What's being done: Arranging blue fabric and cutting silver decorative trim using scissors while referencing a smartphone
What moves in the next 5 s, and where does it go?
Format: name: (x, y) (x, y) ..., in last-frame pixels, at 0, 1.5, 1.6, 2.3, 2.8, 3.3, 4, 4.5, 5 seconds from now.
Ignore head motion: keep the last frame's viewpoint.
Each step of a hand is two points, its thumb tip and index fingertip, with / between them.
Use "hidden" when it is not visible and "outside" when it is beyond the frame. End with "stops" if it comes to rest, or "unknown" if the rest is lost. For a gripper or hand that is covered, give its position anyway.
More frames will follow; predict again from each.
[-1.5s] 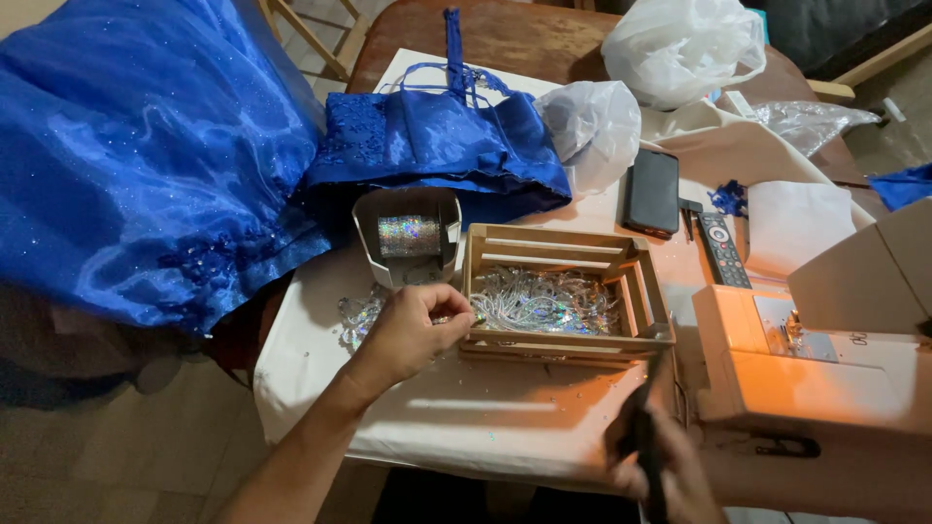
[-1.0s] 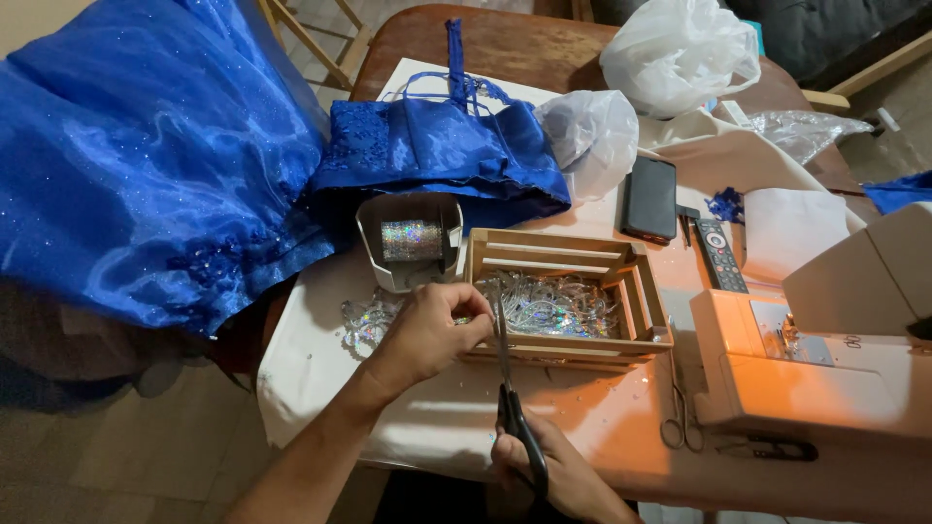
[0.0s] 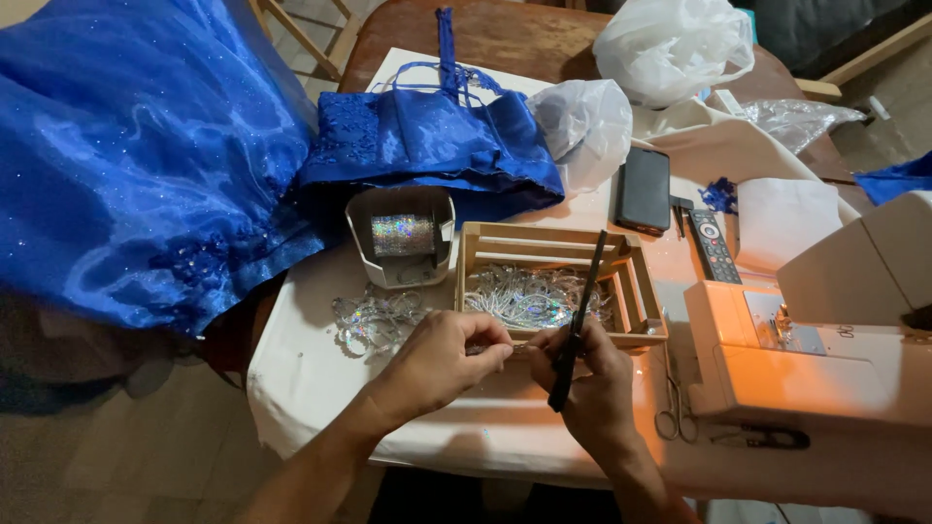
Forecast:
large black-handled scissors: (575, 329) (510, 414) (505, 396) (567, 330) (555, 329) (739, 307) (638, 400) (496, 391) (531, 361)
silver sequin trim strand: (517, 345) (486, 318) (487, 319) (495, 334) (509, 344) (550, 325) (468, 320) (481, 325) (481, 330)
left hand: (507, 349)/(508, 358) (481, 319)/(484, 324) (482, 321)/(486, 325) (486, 337)/(490, 348) (498, 346)/(501, 355) (464, 323)/(465, 333) (461, 320)/(462, 330) (473, 330)/(478, 333) (479, 335)/(482, 339)
right hand: (535, 357)/(556, 351) (507, 474)/(501, 476) (497, 452)/(495, 460) (513, 374)/(524, 355) (519, 354)/(541, 348) (678, 338)/(703, 338) (626, 439)/(610, 423) (491, 446)/(496, 456) (495, 414)/(506, 401)

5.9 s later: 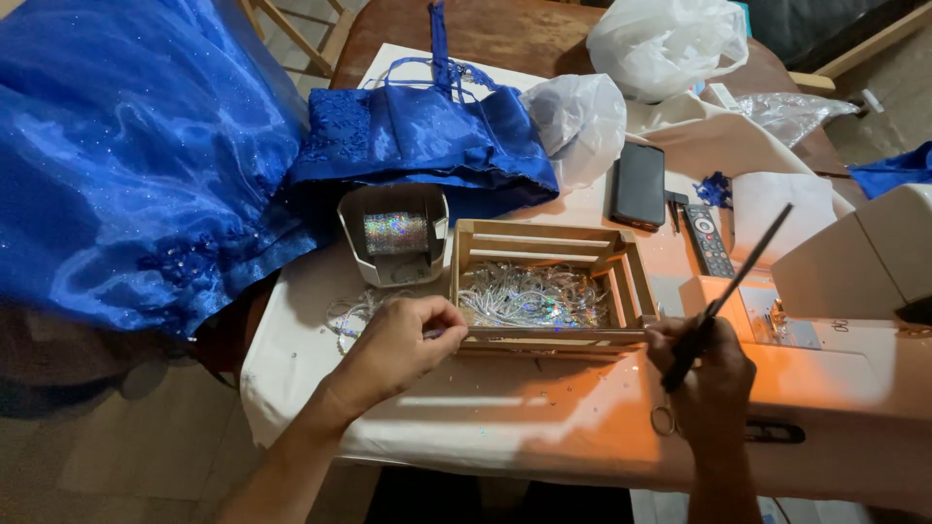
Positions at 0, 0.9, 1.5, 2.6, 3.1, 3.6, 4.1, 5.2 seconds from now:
large black-handled scissors: (714, 309) (722, 305) (620, 399) (553, 331) (538, 316) (701, 303) (722, 300) (494, 419)
silver sequin trim strand: (546, 330) (547, 325) (463, 316) (478, 336) (492, 340) (545, 326) (547, 323) (472, 320)
left hand: (461, 335)/(463, 341) (448, 324)/(452, 330) (452, 318)/(454, 325) (472, 335)/(475, 344) (482, 345)/(486, 350) (460, 328)/(464, 333) (451, 319)/(451, 328) (466, 324)/(468, 329)
right hand: (649, 337)/(671, 332) (672, 336)/(689, 332) (614, 443)/(599, 421) (506, 374)/(521, 365) (497, 350)/(516, 341) (638, 330)/(661, 329) (669, 333)/(689, 331) (490, 476)/(487, 477)

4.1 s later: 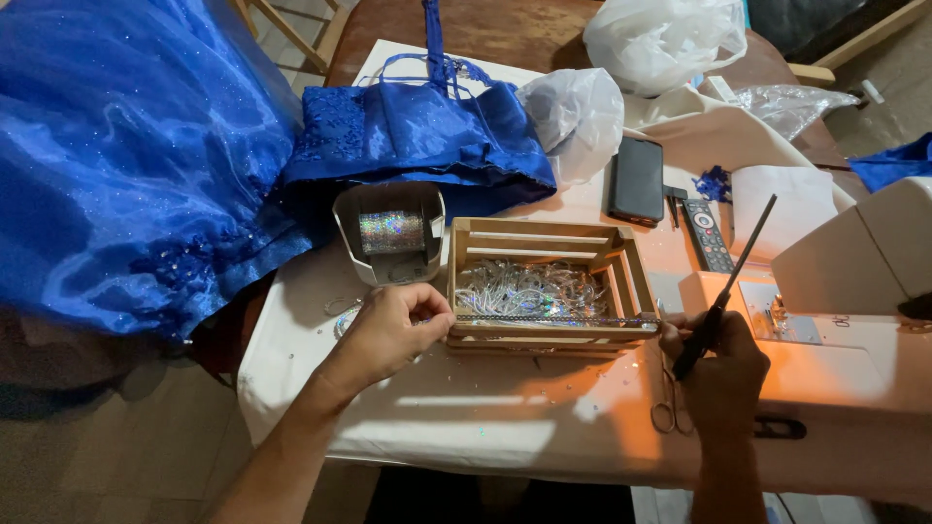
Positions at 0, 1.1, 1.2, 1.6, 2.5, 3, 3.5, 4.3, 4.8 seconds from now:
large black-handled scissors: (722, 297) (493, 419) (489, 401) (487, 378) (551, 317) (675, 305) (731, 301) (568, 428) (483, 382)
silver sequin trim strand: (546, 322) (470, 319) (471, 321) (470, 322) (492, 344) (534, 330) (549, 325) (466, 313) (471, 321)
left hand: (449, 318)/(449, 328) (463, 323)/(465, 329) (463, 328)/(468, 332) (466, 329)/(472, 332) (483, 348)/(485, 356) (470, 339)/(469, 348) (450, 324)/(450, 332) (458, 316)/(461, 323) (461, 326)/(469, 329)
right hand: (669, 331)/(690, 328) (489, 477)/(486, 477) (481, 457)/(482, 463) (477, 428)/(485, 436) (500, 353)/(523, 349) (609, 337)/(632, 331) (669, 333)/(693, 330) (571, 496)/(563, 440) (471, 434)/(479, 436)

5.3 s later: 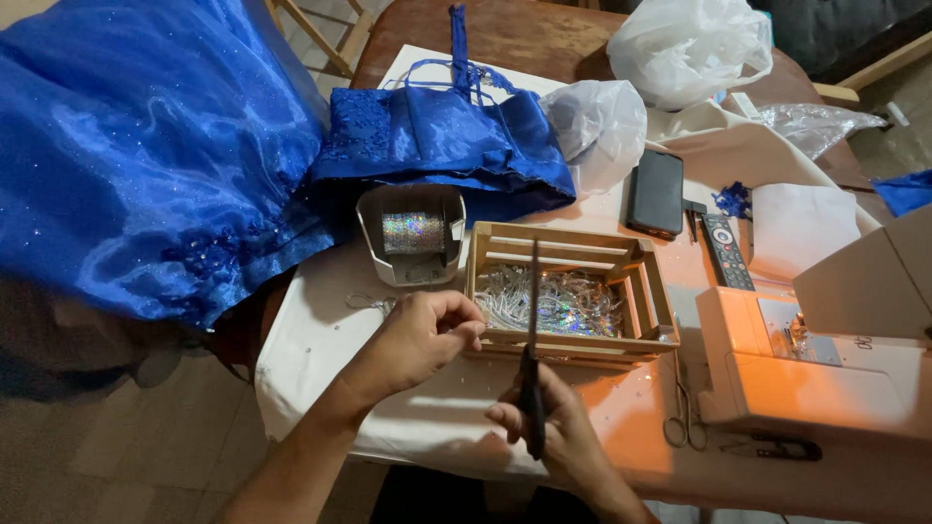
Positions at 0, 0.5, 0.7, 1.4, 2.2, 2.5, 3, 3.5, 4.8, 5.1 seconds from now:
large black-handled scissors: (530, 355) (555, 324) (573, 322) (747, 312) (523, 440) (499, 394) (507, 377) (588, 336) (745, 311) (644, 413)
silver sequin trim strand: (484, 329) (510, 345) (521, 345) (565, 331) (489, 314) (489, 321) (479, 319) (520, 357) (565, 327) (483, 317)
left hand: (479, 331)/(485, 334) (502, 350)/(501, 357) (500, 349)/(499, 358) (468, 325)/(470, 330) (483, 317)/(482, 317) (480, 328)/(487, 332) (480, 321)/(484, 325) (511, 362)/(515, 367) (470, 322)/(469, 327) (479, 317)/(476, 323)
right hand: (492, 408)/(508, 397) (518, 356)/(530, 348) (541, 356)/(559, 349) (686, 346)/(712, 344) (533, 485)/(521, 497) (492, 452)/(492, 461) (493, 422)/(504, 438) (526, 370)/(553, 364) (686, 345)/(707, 339) (607, 446)/(614, 433)

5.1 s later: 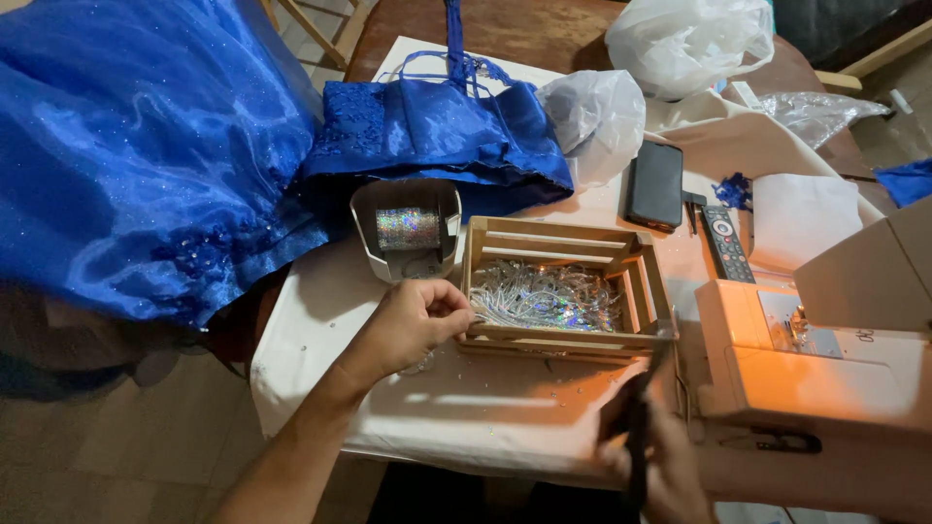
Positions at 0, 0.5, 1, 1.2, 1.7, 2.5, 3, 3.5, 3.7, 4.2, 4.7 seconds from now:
large black-handled scissors: (641, 412) (498, 397) (494, 381) (495, 381) (584, 336) (594, 324) (757, 313) (749, 317) (601, 414) (496, 394) (504, 377)
silver sequin trim strand: (478, 316) (486, 320) (483, 317) (479, 320) (503, 345) (521, 356) (563, 325) (476, 318) (478, 315) (484, 321) (486, 320)
left hand: (473, 316)/(471, 322) (481, 326)/(484, 329) (481, 324)/(482, 323) (478, 324)/(479, 323) (495, 347)/(494, 354) (512, 361)/(510, 368) (467, 324)/(467, 328) (468, 319)/(464, 324) (474, 317)/(470, 319) (482, 329)/(481, 332) (487, 325)/(488, 325)
right hand: (603, 446)/(611, 432) (490, 454)/(493, 459) (479, 430)/(492, 444) (480, 429)/(493, 438) (515, 382)/(543, 379) (535, 369)/(547, 363) (685, 338)/(709, 337) (674, 343)/(704, 349) (592, 470)/(582, 446) (487, 451)/(492, 452) (488, 425)/(501, 437)

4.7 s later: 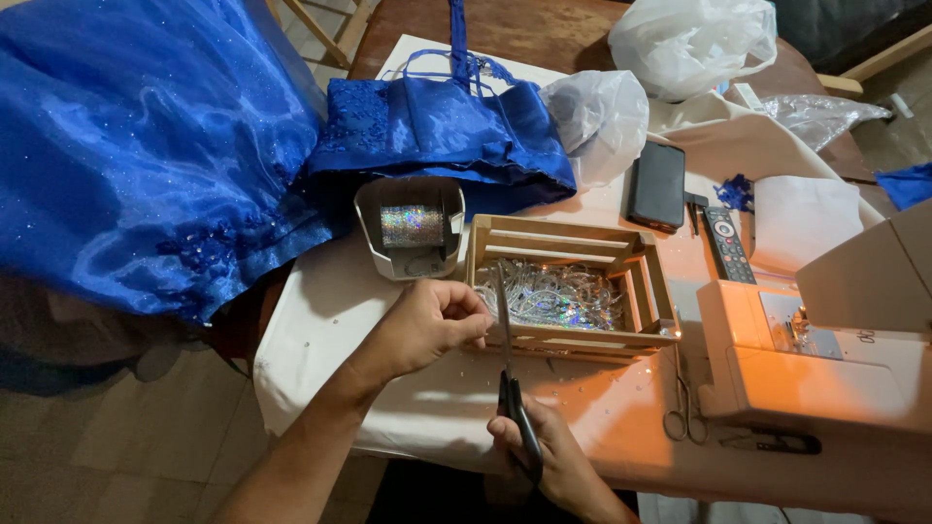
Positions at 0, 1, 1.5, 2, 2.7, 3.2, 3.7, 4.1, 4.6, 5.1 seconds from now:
large black-handled scissors: (508, 376) (737, 313) (755, 309) (587, 421) (502, 373) (592, 325) (609, 325) (769, 308) (758, 308) (497, 411)
silver sequin trim strand: (491, 319) (566, 331) (565, 323) (488, 310) (493, 310) (517, 340) (531, 349) (569, 324) (563, 325) (484, 301)
left hand: (493, 324)/(494, 324) (481, 337)/(480, 341) (466, 318)/(466, 321) (485, 309)/(481, 315) (492, 318)/(493, 315) (508, 342)/(509, 350) (507, 353)/(507, 362) (470, 324)/(472, 327) (474, 317)/(470, 322) (482, 303)/(483, 303)
right hand: (492, 422)/(505, 436) (660, 341)/(684, 338) (685, 339)/(710, 337) (590, 492)/(570, 463) (490, 419)/(497, 434) (525, 366)/(552, 365) (552, 355)/(577, 356) (689, 335)/(714, 334) (686, 338)/(711, 340) (495, 467)/(486, 475)

